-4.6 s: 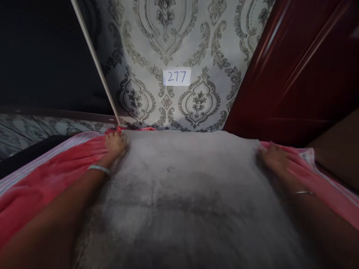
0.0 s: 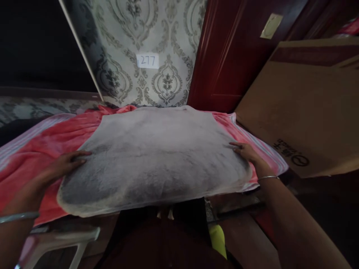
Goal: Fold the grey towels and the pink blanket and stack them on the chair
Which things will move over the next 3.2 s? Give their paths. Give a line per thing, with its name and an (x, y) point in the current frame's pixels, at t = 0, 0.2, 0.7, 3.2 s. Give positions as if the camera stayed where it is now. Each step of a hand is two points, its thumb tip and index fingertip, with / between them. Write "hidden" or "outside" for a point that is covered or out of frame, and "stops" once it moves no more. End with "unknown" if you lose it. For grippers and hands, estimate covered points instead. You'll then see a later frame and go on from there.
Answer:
grey towel with a pale striped border: (160, 153) (161, 151) (164, 155) (166, 131)
left hand: (91, 161)/(90, 155) (87, 160)/(87, 154) (77, 159)/(74, 157) (51, 65)/(48, 67)
right hand: (234, 149)/(229, 145) (237, 148)/(231, 144) (245, 146)/(245, 145) (248, 93)/(248, 90)

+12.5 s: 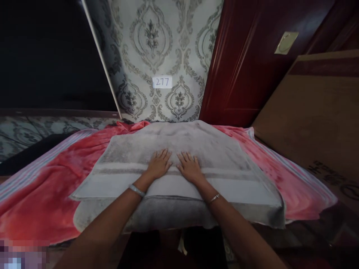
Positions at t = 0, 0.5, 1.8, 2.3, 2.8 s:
left hand: (172, 162)/(172, 152) (123, 151)/(121, 146) (137, 151)/(138, 145) unknown
right hand: (176, 164)/(176, 153) (230, 160)/(231, 154) (206, 156)/(206, 148) (250, 170)/(250, 164) (230, 176)/(227, 166)

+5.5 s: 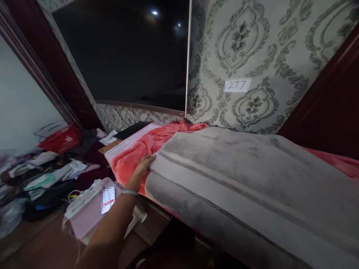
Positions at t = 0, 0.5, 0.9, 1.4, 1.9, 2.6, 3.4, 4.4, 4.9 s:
grey towel with a pale striped border: (241, 179) (237, 176) (246, 177) (259, 179) (261, 187) (254, 184) (257, 184) (252, 185) (254, 185)

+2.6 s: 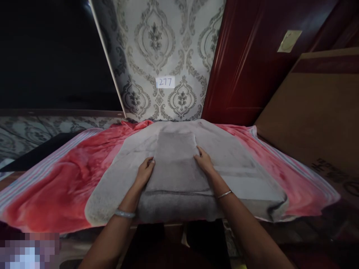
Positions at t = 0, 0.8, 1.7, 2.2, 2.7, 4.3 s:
grey towel with a pale striped border: (194, 163) (195, 162) (193, 164) (195, 164) (193, 162) (178, 166)
left hand: (154, 161)/(154, 158) (156, 164)/(154, 157) (157, 150)/(156, 144) (157, 150)/(155, 143) (157, 150)/(155, 143) (139, 142)/(137, 139)
right hand: (194, 156)/(194, 147) (198, 162)/(199, 152) (197, 145)/(198, 137) (194, 142)/(196, 134) (187, 152)/(190, 144) (145, 202)/(144, 186)

